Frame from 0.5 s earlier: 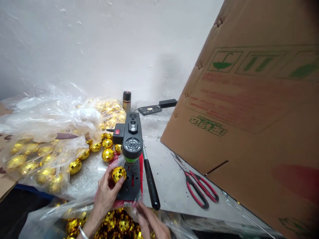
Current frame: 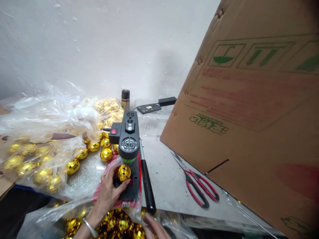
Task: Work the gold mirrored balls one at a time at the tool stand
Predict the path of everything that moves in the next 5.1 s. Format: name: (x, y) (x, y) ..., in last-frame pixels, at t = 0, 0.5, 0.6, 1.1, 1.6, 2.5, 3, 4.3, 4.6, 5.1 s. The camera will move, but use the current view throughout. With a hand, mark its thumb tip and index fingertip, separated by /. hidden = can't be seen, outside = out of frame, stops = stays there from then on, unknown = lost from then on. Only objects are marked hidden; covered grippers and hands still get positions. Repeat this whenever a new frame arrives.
gold mirrored ball: (124, 173) (129, 175) (129, 175) (131, 175) (132, 175) (132, 174) (133, 174) hidden hidden hidden
gold mirrored ball: (106, 155) (106, 155) (106, 155) (106, 155) (106, 155) (106, 155) (106, 155) (109, 153) (105, 162) (123, 175)
drill press lever with black grip: (148, 185) (148, 185) (148, 185) (150, 192) (148, 191) (148, 193) (149, 192) (148, 189) (151, 187) (153, 185)
left hand: (125, 177)/(121, 166) (128, 182)/(127, 165) (129, 182)/(127, 165) (131, 183)/(130, 166) (131, 186)/(131, 167) (131, 184)/(132, 167) (131, 183)/(133, 166) (113, 156)/(111, 147) (109, 159)/(110, 151) (127, 180)/(126, 166)

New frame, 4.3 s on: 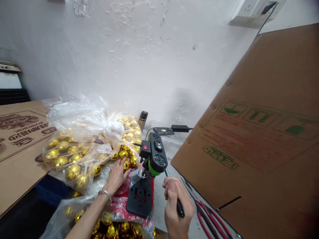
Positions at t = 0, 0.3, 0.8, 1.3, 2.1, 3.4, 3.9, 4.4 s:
gold mirrored ball: (125, 165) (124, 171) (138, 189) (141, 192) (143, 192) (142, 195) hidden hidden
gold mirrored ball: (97, 170) (97, 170) (97, 170) (97, 170) (97, 170) (97, 170) (97, 170) (109, 171)
drill press lever with black grip: (176, 201) (179, 200) (180, 200) (178, 208) (171, 214) hidden (175, 202) (173, 208)
left hand: (127, 168)/(126, 159) (128, 169)/(127, 163) (139, 196)/(139, 181) (144, 197)/(142, 186) (146, 199)/(144, 188) (148, 215)/(144, 189) (97, 171)/(98, 163) (109, 175)/(112, 161)
right hand: (171, 181)/(163, 194) (172, 177)/(168, 194) (173, 175)/(170, 190) (172, 181)/(167, 193) (168, 196)/(160, 206) unknown

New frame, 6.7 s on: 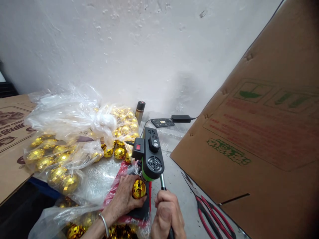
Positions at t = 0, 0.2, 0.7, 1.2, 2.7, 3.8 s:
gold mirrored ball: (119, 153) (119, 153) (119, 153) (119, 153) (121, 152) (135, 185)
drill press lever with black grip: (168, 216) (167, 216) (167, 216) (157, 218) (170, 217) (178, 218)
left hand: (140, 196)/(139, 185) (141, 196)/(140, 185) (142, 196)/(139, 185) (142, 197)/(141, 183) (124, 149)/(121, 151) (137, 191)/(134, 176)
right hand: (164, 203)/(154, 216) (164, 203)/(153, 216) (163, 205)/(152, 215) (158, 204)/(148, 214) (162, 195)/(155, 208) (168, 191)/(161, 208)

